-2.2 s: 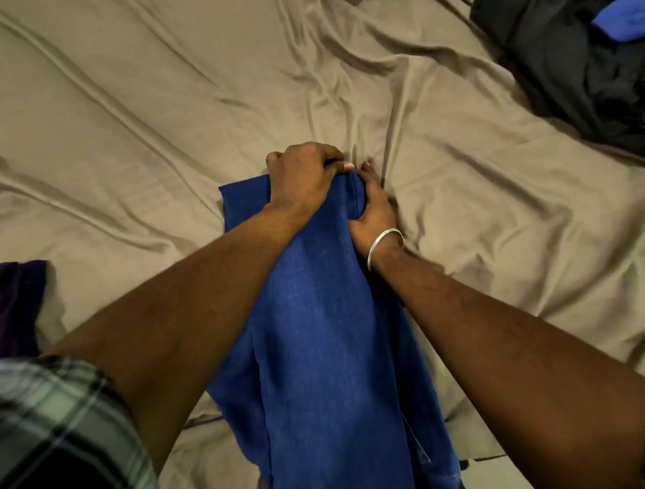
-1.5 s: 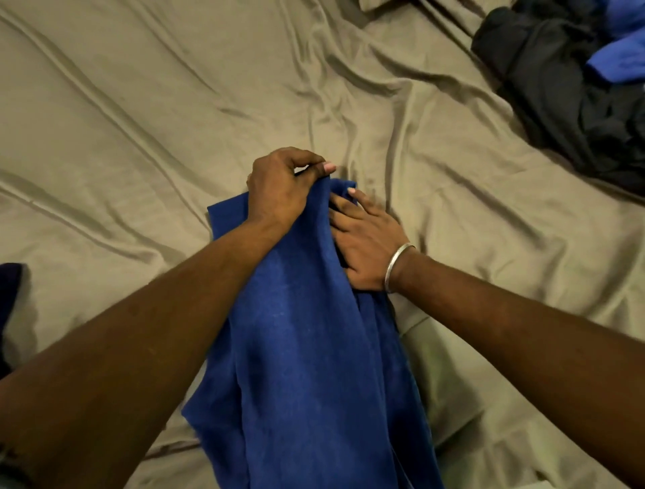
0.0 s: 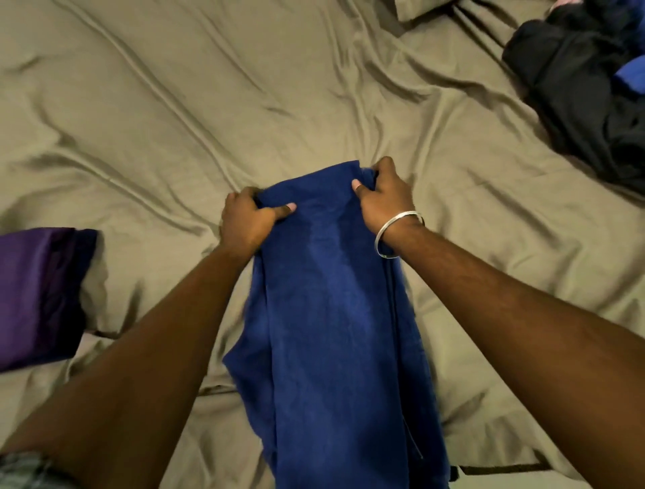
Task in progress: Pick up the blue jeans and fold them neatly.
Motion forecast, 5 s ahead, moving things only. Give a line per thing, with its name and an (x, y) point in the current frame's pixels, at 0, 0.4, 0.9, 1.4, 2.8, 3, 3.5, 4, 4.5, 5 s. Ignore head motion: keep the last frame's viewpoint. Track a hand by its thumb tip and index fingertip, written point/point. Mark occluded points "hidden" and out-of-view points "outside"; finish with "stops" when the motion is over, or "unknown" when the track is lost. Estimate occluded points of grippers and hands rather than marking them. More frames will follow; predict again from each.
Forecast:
blue jeans: (333, 333) (334, 301) (341, 385) (350, 410) (319, 435) (244, 381) (182, 288) (177, 288) (179, 284) (192, 288)
left hand: (297, 203)/(267, 197) (275, 141)/(269, 130) (287, 430)/(306, 390) outside (214, 357)/(248, 347) (117, 293)/(159, 292) (87, 244)/(45, 252) (153, 295)/(115, 270) (173, 301)/(146, 278) (528, 281)/(509, 234)
right hand: (357, 179)/(370, 179) (370, 101)/(393, 82) (448, 411)/(401, 379) outside (386, 343)/(382, 350) (308, 290)/(308, 297) (216, 246)/(239, 242) (198, 303)/(240, 257) (262, 289)/(275, 258) (622, 281)/(620, 266)

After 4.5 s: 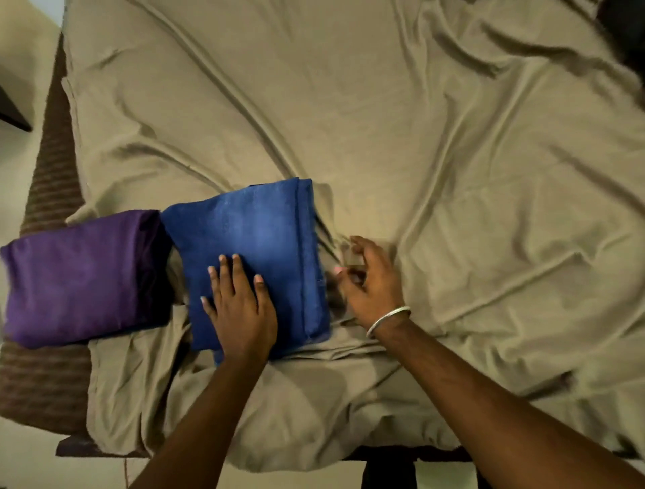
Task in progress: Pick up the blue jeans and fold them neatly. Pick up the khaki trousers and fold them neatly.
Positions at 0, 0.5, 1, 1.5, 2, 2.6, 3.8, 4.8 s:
left hand: (257, 277)/(229, 256) (626, 265)/(605, 214) outside outside outside unknown
right hand: (337, 268)/(347, 239) outside outside outside outside unknown

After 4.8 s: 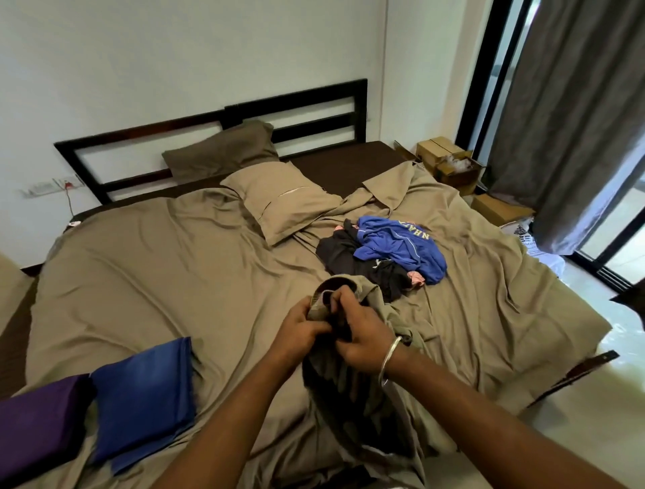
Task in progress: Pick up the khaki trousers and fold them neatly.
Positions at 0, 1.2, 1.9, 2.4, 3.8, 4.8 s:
khaki trousers: (361, 378) (342, 380) (364, 378) (330, 305) (333, 119) (465, 127)
left hand: (335, 333)/(334, 311) (320, 291)/(335, 280) (329, 410)/(340, 397) (194, 201)/(202, 196) outside (406, 6)/(381, 14)
right hand: (335, 337)/(333, 311) (373, 304)/(341, 279) (373, 246)/(368, 250) (456, 137)/(469, 126) outside outside

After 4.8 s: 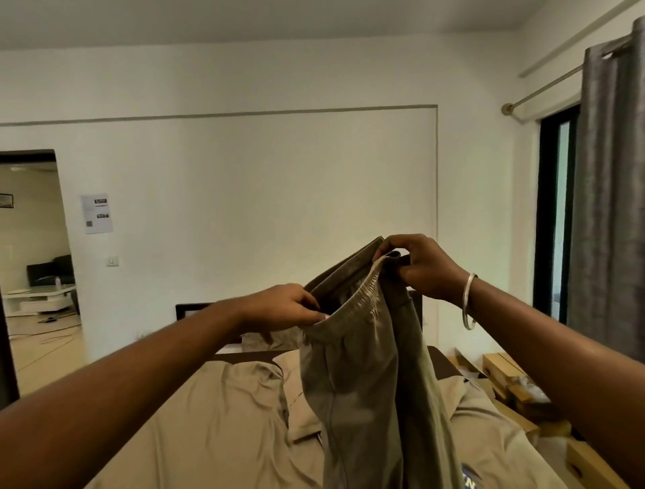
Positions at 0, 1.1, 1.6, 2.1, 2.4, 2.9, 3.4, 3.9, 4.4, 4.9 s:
khaki trousers: (373, 388) (346, 415) (291, 400) (245, 379) (225, 374) (267, 359) (307, 369) (322, 365) (329, 340) (292, 313)
left hand: (327, 317)/(326, 312) (305, 299)/(298, 318) (238, 308)/(242, 310) (242, 305)/(239, 305) (241, 306)/(236, 308) (252, 295)/(270, 284) (290, 305)/(302, 280) (282, 302)/(288, 304) (279, 284)/(275, 287) (256, 219)/(262, 214)
right hand: (392, 266)/(375, 261) (399, 308)/(378, 309) (286, 311)/(283, 311) (215, 338)/(193, 320) (199, 337)/(170, 321) (293, 302)/(279, 307) (337, 292)/(322, 290) (347, 292)/(343, 286) (345, 259)/(338, 255) (342, 230)/(336, 226)

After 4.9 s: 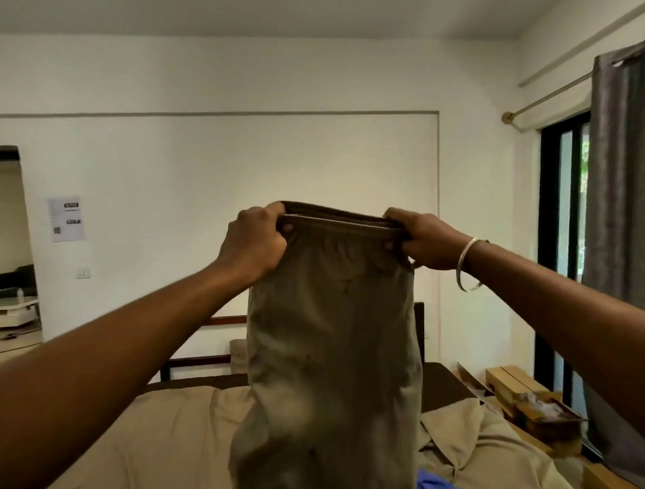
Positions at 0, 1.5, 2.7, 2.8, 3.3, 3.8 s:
khaki trousers: (331, 353) (273, 332) outside outside outside outside
left hand: (281, 224)/(288, 219) (232, 266)/(235, 248) outside outside outside outside
right hand: (393, 240)/(385, 235) (317, 268)/(310, 259) outside outside outside outside

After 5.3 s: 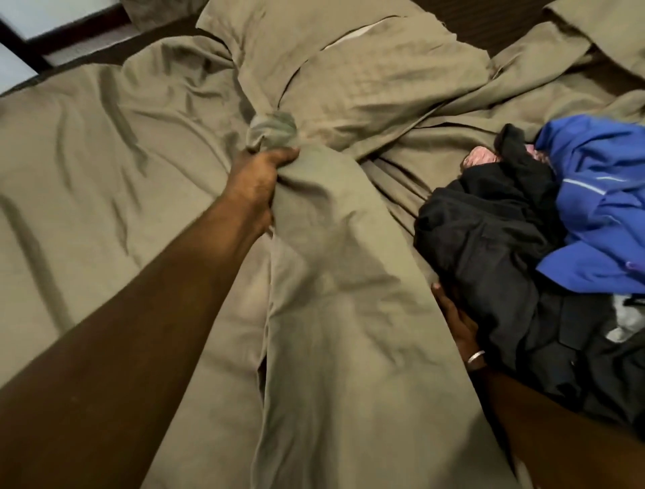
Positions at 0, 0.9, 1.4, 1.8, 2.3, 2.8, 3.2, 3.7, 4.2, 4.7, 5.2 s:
khaki trousers: (353, 353) outside outside outside outside outside outside outside outside outside outside
left hand: (303, 154)/(296, 148) outside outside outside outside outside outside outside outside outside outside/(317, 476)
right hand: (414, 316)/(434, 289) outside outside outside outside outside outside outside outside outside outside/(408, 455)

